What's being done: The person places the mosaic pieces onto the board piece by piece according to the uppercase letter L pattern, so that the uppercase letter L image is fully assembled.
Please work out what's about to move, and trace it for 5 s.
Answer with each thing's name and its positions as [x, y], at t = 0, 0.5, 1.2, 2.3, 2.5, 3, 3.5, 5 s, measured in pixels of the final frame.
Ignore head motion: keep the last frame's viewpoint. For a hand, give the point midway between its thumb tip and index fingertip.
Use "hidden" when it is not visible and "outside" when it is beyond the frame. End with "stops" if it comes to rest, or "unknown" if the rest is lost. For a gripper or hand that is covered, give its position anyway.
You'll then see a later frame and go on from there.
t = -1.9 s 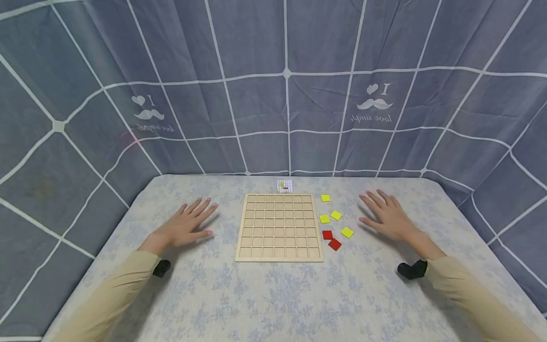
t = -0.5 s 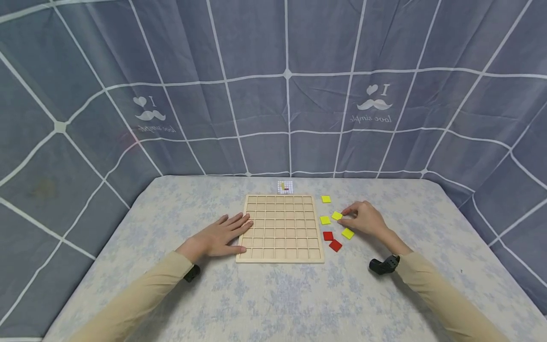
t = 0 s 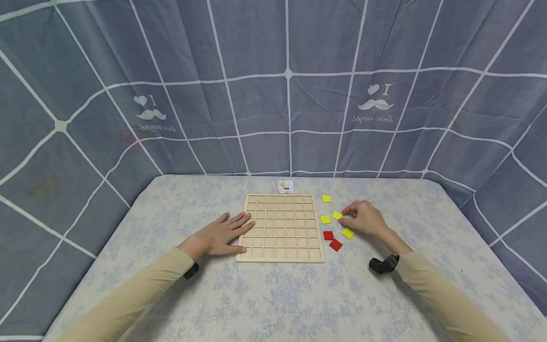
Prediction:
yellow square tile: [338, 216] [335, 213] [316, 206] [275, 202] [274, 203] stops
right hand: [339, 219] [337, 216] [316, 208] [275, 204] [273, 204] [271, 206] [271, 206] [325, 195]

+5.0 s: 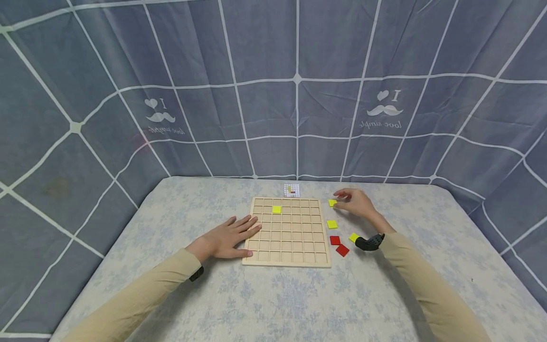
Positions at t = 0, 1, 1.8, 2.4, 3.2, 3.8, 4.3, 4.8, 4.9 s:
yellow square tile: [332, 202] [333, 203] [330, 205] [311, 205] [286, 211] [279, 215] stops
right hand: [332, 201] [333, 205] [329, 207] [310, 207] [285, 212] [277, 216] stops

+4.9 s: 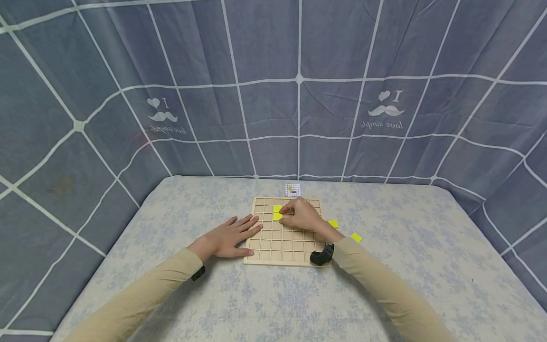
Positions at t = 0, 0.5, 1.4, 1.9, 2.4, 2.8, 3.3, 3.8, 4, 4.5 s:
yellow square tile: [334, 223] [334, 223] [334, 223] [334, 223] [333, 223] [333, 224] [332, 221] [317, 218] [307, 218] [284, 220]
right hand: [276, 218] [279, 216] [310, 209] [325, 218] [332, 225] [333, 227] [333, 224] [317, 221] [306, 221] [284, 222]

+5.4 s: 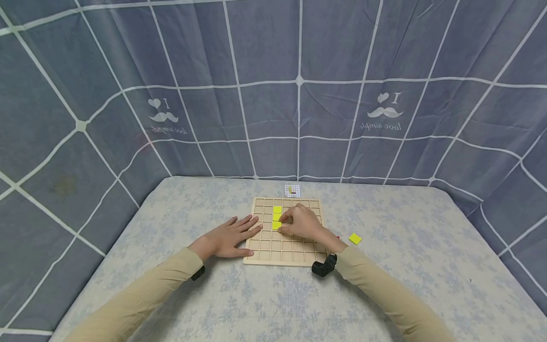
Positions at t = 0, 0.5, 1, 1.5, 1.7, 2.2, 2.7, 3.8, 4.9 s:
yellow square tile: [355, 238] [355, 238] [355, 238] [355, 238] [355, 238] [355, 238] [355, 238] [356, 239] [330, 227]
right hand: [276, 227] [277, 226] [292, 220] [318, 219] [329, 222] [349, 228] [353, 236] [356, 241] [329, 230]

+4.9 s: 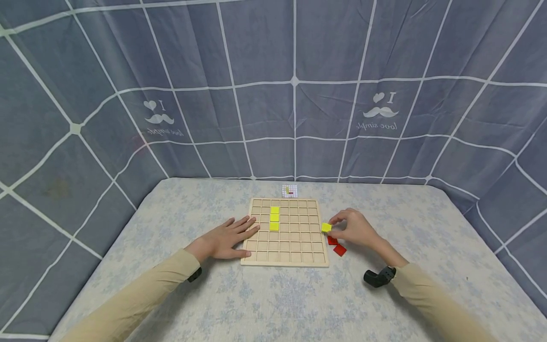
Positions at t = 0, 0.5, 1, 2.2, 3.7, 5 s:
yellow square tile: [327, 227] [303, 224] [283, 227] [274, 234] stops
right hand: [326, 230] [303, 228] [283, 231] [273, 238] [318, 219] [330, 241]

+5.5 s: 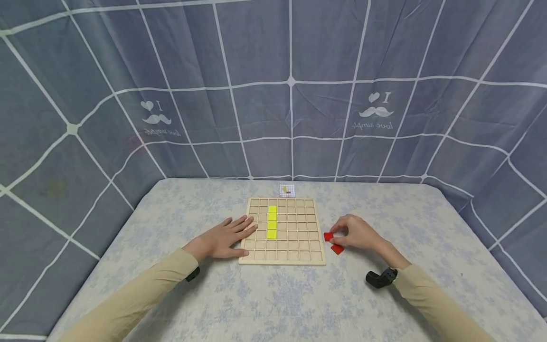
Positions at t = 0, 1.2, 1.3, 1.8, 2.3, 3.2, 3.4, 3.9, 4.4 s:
red square tile: [328, 237] [291, 231] [288, 232] [282, 234] stops
right hand: [328, 239] [290, 233] [287, 234] [281, 236] [280, 237] [307, 228] [317, 229] [335, 244] [336, 250]

